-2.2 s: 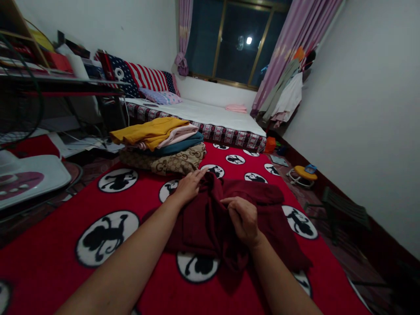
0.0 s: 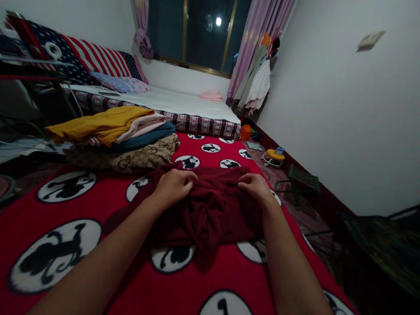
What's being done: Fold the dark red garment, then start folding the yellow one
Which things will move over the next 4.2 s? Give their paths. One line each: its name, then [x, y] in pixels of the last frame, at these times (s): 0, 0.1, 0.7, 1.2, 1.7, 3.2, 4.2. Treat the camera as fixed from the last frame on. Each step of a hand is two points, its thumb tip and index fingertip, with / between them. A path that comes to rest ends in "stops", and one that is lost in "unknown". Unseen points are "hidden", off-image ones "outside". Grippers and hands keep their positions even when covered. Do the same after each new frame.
dark red zip-up garment: [207, 207] [205, 206] [200, 206] [202, 206] [202, 214] [192, 223] [192, 220]
left hand: [190, 181]/[196, 180] [180, 176]/[185, 174] [163, 202]/[162, 184] [171, 199]/[168, 195] [158, 225]/[159, 216] unknown
right hand: [239, 183]/[238, 181] [235, 189]/[234, 184] [242, 199]/[244, 195] [249, 203]/[250, 186] [259, 223]/[253, 214] [218, 187]/[212, 184] [227, 184]/[223, 183]

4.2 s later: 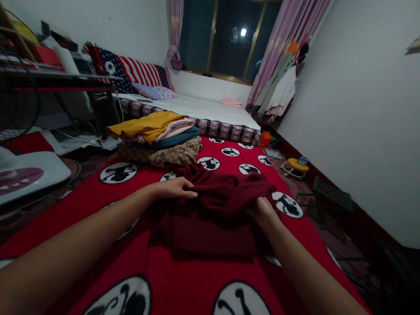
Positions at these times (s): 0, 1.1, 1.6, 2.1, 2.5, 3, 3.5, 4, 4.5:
dark red zip-up garment: [213, 213] [219, 207] [222, 216] [215, 210] [215, 212] [214, 211] [217, 211] [217, 210] [215, 214]
left hand: [198, 196]/[192, 201] [202, 220]/[197, 221] [224, 209]/[224, 182] [199, 184]/[196, 176] [197, 173]/[197, 169] [198, 178]/[197, 177] [203, 196]/[203, 189] [216, 168]/[217, 157] [197, 193]/[209, 188]
right hand: [248, 185]/[243, 184] [265, 168]/[265, 164] [242, 184]/[242, 165] [238, 184]/[241, 185] [245, 189]/[246, 193] [236, 193]/[237, 189] [243, 198]/[244, 199] [235, 166]/[234, 158] [236, 191]/[232, 189]

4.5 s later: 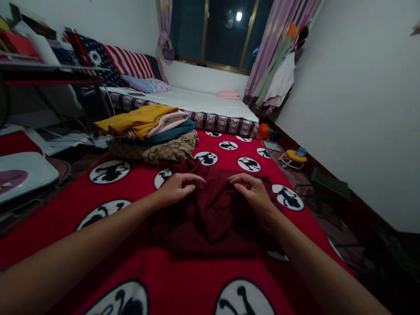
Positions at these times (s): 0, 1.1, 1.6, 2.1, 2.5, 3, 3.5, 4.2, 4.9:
left hand: [194, 191]/[206, 186] [198, 159]/[205, 152] [199, 189]/[212, 195] [210, 198]/[218, 188] [175, 179]/[179, 176] [177, 171]/[175, 165] [178, 169]/[178, 164] [172, 184]/[174, 175] [190, 162]/[193, 159]
right hand: [236, 187]/[230, 186] [244, 174]/[239, 167] [237, 185]/[228, 182] [216, 186]/[212, 176] [225, 185]/[221, 182] [231, 182]/[226, 182] stops

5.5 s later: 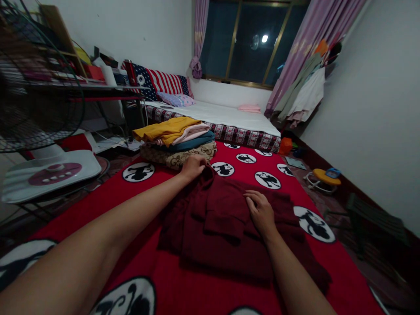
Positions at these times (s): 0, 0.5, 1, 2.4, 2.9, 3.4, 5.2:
dark red zip-up garment: [228, 226] [229, 226] [233, 224] [230, 216] [224, 225] [226, 228] [306, 193]
left hand: [203, 166]/[206, 166] [218, 190]/[223, 185] [235, 223]/[238, 202] [219, 173]/[225, 175] [229, 191]/[235, 182] [233, 200]/[233, 188] [279, 219]/[286, 198]

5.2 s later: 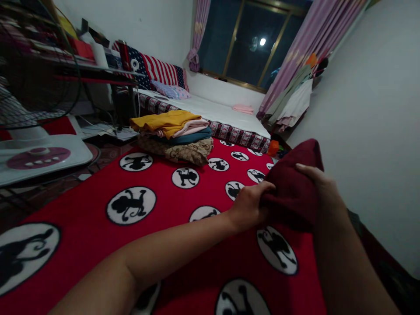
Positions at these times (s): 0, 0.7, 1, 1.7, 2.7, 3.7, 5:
dark red zip-up garment: [293, 186] [253, 189] [250, 195] [245, 198] [235, 193] [238, 194] [233, 191]
left hand: [270, 207]/[277, 189] [245, 185]/[246, 180] [235, 195]/[239, 181] [230, 202]/[242, 186] [211, 166]/[210, 161] [240, 182]/[242, 174] [218, 185]/[213, 171]
right hand: [295, 164]/[288, 165] [239, 194]/[246, 181] [278, 196]/[287, 197] [247, 181]/[253, 179] [268, 198]/[280, 195] [248, 182]/[247, 174] [252, 198]/[270, 192]

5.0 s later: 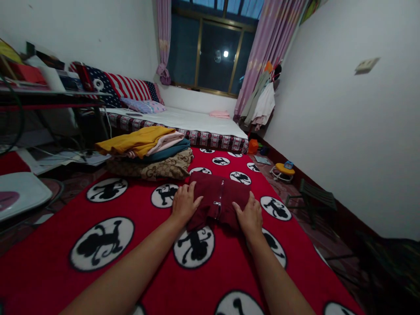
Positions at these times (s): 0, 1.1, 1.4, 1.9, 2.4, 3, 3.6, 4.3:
dark red zip-up garment: [217, 199] [218, 191] [222, 190] [230, 198] [229, 199] [229, 197] [232, 186] hidden
left hand: [201, 196]/[195, 182] [234, 223]/[241, 219] [195, 194]/[207, 184] [216, 213]/[224, 203] [209, 201]/[198, 189] [216, 204]/[218, 192] [241, 221]/[252, 206] [212, 189]/[211, 182]
right hand: [235, 202]/[252, 192] [230, 180]/[231, 172] [210, 226]/[207, 205] [264, 219]/[253, 221] [255, 198]/[260, 200] [248, 197]/[255, 186] [228, 192]/[238, 187] unknown

